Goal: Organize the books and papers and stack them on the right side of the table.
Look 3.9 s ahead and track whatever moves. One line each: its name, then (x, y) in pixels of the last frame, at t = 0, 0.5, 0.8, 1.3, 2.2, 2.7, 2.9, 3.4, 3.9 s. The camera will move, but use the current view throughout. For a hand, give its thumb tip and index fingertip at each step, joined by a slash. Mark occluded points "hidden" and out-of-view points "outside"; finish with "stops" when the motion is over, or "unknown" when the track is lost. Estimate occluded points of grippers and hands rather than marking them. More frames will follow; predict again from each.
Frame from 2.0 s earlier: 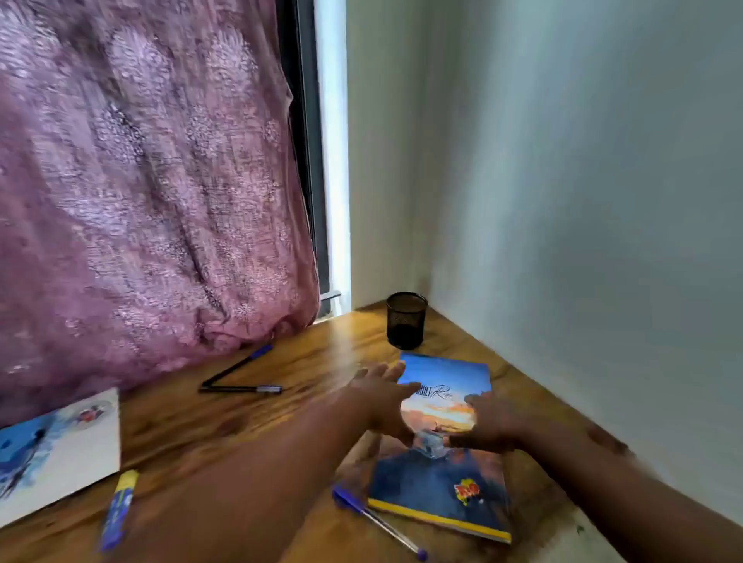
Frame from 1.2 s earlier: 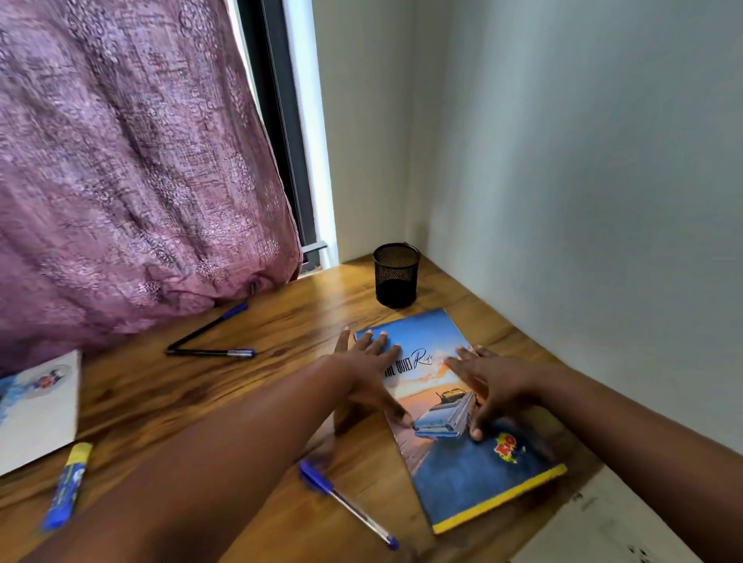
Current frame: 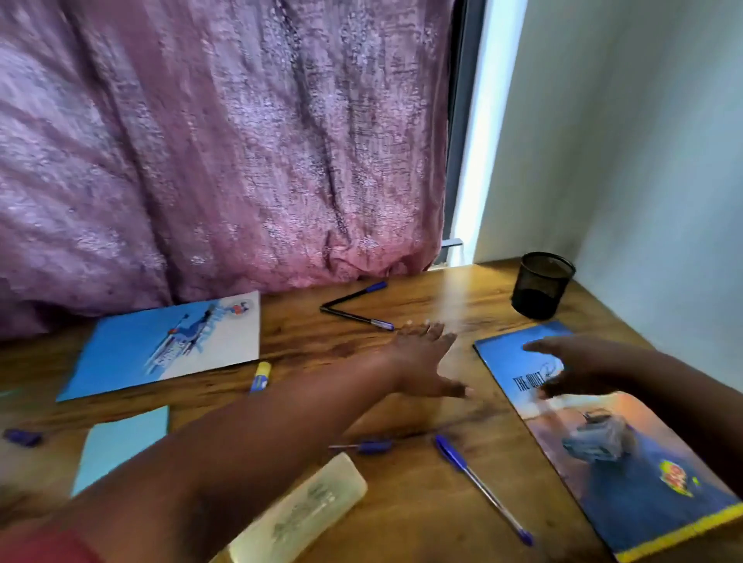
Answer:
blue and white skiing notebook: (172, 342) (133, 338) (127, 341) (111, 320) (633, 432) (624, 436) (616, 434) (589, 425) (589, 425)
left hand: (470, 392)/(453, 327) (114, 356)/(104, 363) (128, 367)/(108, 347) (92, 306)/(84, 309) (555, 332)/(544, 324) (532, 343)/(513, 325) (530, 350)/(506, 323) (367, 332)/(351, 303) outside
right hand: (536, 392)/(522, 341) (250, 339)/(257, 325) (212, 338)/(245, 321) (222, 292)/(220, 293) (711, 522)/(710, 507) (683, 506)/(708, 541) (681, 502)/(713, 559) (430, 381)/(450, 410) outside

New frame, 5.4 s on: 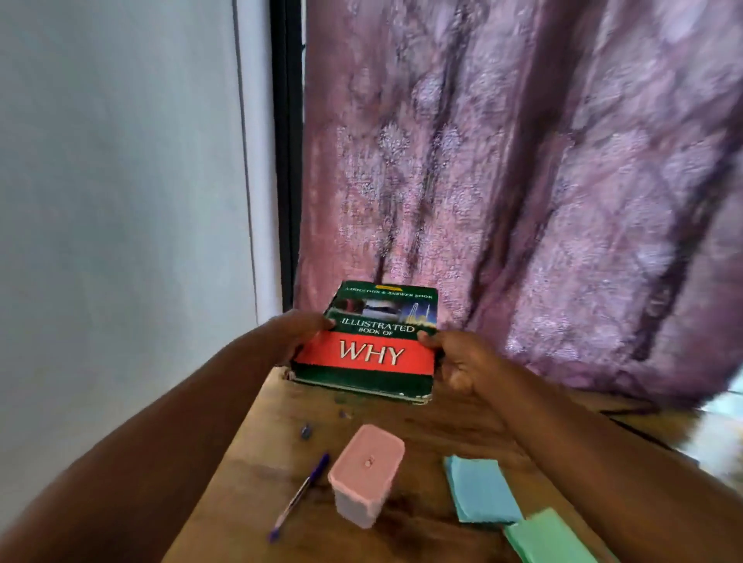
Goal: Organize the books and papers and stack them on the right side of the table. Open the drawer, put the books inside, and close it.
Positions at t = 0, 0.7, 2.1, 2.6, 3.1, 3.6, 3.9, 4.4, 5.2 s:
green and red Illustrated Book of Why: (374, 339) outside outside stops
left hand: (336, 325)/(331, 336) outside outside outside outside outside outside outside unknown
right hand: (416, 341)/(414, 339) outside outside outside outside outside outside outside unknown

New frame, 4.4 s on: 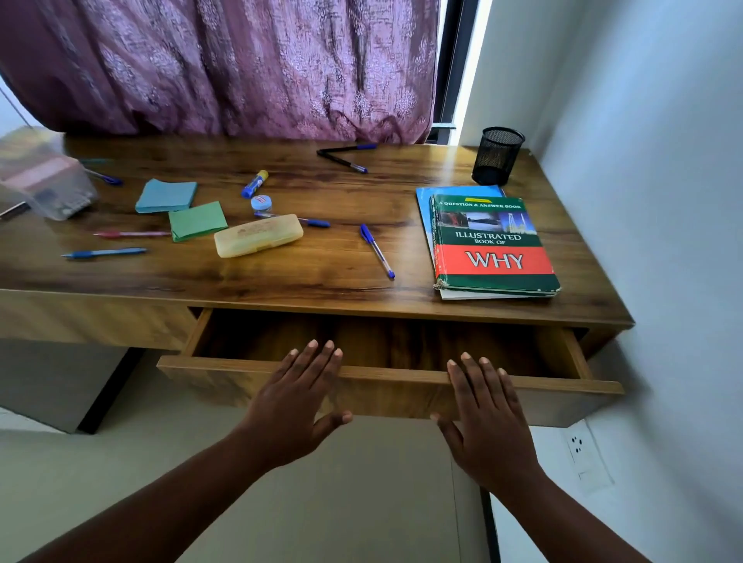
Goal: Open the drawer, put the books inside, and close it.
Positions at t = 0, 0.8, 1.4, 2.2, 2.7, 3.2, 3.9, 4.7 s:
sunset cover notebook with yellow edge: hidden hidden hidden hidden (575, 315) (620, 412) hidden hidden
blue and white skiing notebook: (432, 195) (432, 195) (432, 195) (429, 200) (564, 310) (609, 400) (477, 473) (442, 376)
green and red Illustrated Book of Why: (490, 244) (490, 244) (490, 244) (490, 247) (568, 270) (608, 370) (501, 398) (504, 400)
wooden desk drawer: (389, 369) (379, 416) (401, 406) (401, 406) (401, 406) (401, 406) (401, 406) (372, 415)
left hand: (349, 411)/(332, 357) (337, 488)/(343, 467) (408, 360)/(391, 308) (459, 235)/(449, 249) (493, 257)/(506, 272) (495, 343)/(518, 376) (458, 386)/(453, 376) (415, 468)/(386, 396)
right hand: (440, 415)/(455, 368) (461, 488)/(457, 487) (489, 348)/(491, 329) (517, 244)/(531, 253) (598, 267)/(594, 276) (638, 368)/(598, 370) (531, 390)/(544, 381) (504, 448)/(504, 408)

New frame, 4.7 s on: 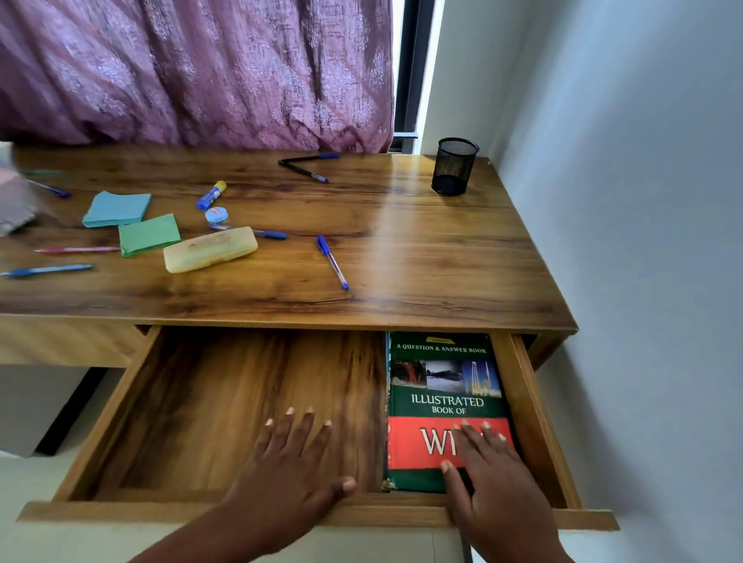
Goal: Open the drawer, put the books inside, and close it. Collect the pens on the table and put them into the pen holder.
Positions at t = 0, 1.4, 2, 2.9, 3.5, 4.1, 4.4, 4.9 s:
wooden desk drawer: (319, 430) (365, 363) (333, 344) hidden hidden hidden hidden hidden
clear ballpoint pen with blue cap: (333, 262) (333, 262) (333, 262) (387, 205) (473, 125) (459, 155) stops
clear ballpoint pen with blue cap: (255, 232) (255, 232) (255, 232) (338, 161) (458, 125) (453, 143) stops
left hand: (350, 485)/(335, 410) (353, 361)/(330, 316) (329, 268)/(322, 256) (353, 158)/(351, 146) (468, 110)/(464, 110) (450, 119)/(445, 121) (365, 115)/(366, 113) (322, 158)/(323, 152)
right hand: (442, 459)/(451, 417) (399, 365)/(430, 327) (358, 270)/(379, 272) (379, 177)/(380, 173) (476, 101)/(483, 92) (463, 109)/(477, 96) (379, 104)/(376, 103) (312, 171)/(317, 171)

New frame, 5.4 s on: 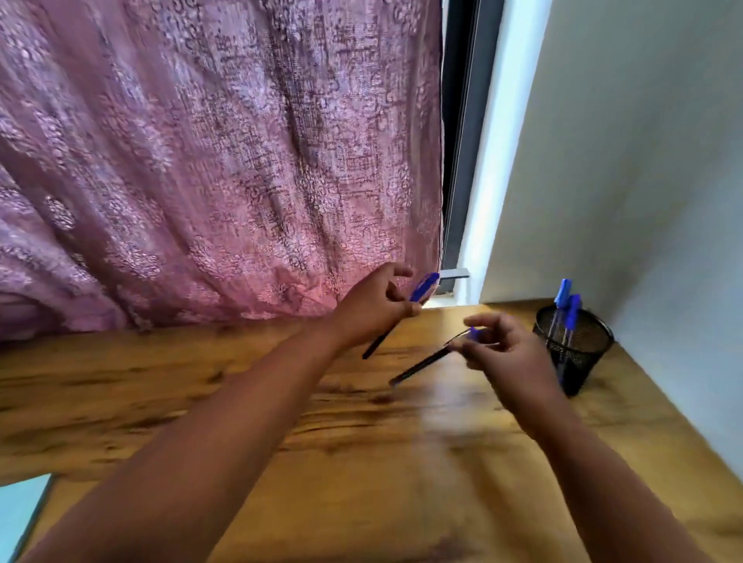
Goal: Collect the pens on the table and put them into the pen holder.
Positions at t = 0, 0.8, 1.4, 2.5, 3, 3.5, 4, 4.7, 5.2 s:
black pen with blue cap: (401, 315) (564, 314) (559, 312) hidden hidden hidden hidden hidden hidden
black pen with silver clip: (433, 358) (593, 315) (585, 305) hidden hidden hidden hidden hidden hidden
clear ballpoint pen with blue cap: outside outside outside outside outside outside outside (542, 288) (569, 284)
clear ballpoint pen with blue grip: outside outside outside outside outside outside outside (686, 342) (630, 303)
left hand: (419, 308)/(415, 278) (578, 312)/(563, 304) (551, 313)/(536, 300) outside outside outside outside (533, 262)/(550, 261) (567, 279)/(574, 277)
right hand: (453, 342)/(461, 325) (594, 297)/(592, 276) (585, 302)/(593, 275) outside outside outside (10, 357)/(18, 333) outside (654, 273)/(658, 255)

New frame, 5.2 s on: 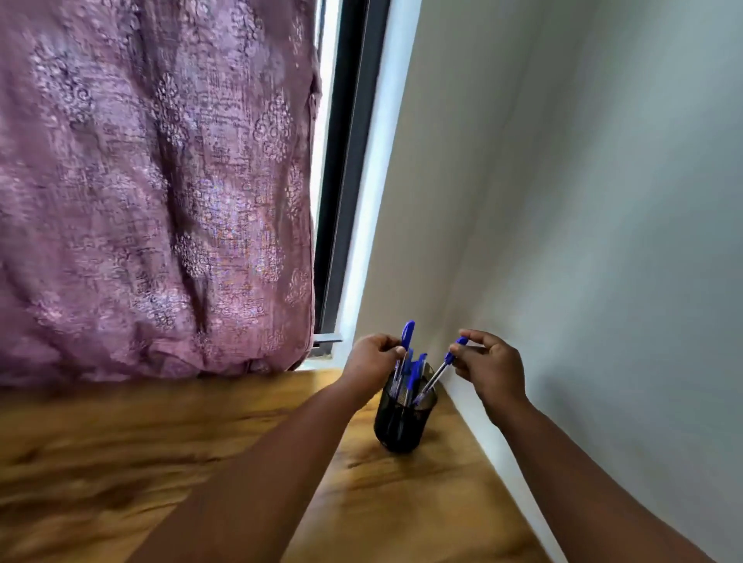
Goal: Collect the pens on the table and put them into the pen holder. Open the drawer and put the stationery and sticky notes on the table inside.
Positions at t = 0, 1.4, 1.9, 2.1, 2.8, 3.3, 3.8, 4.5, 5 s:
light blue pen: outside outside outside outside (252, 335) (404, 354) (406, 378) hidden hidden
pink pen: outside outside outside outside (426, 326) (446, 363) (422, 392) hidden hidden
right hand: (453, 349)/(457, 335) outside outside outside (454, 305)/(462, 274) (455, 343)/(462, 325) (425, 380)/(425, 362) (408, 384)/(427, 345) (259, 457)/(286, 390)

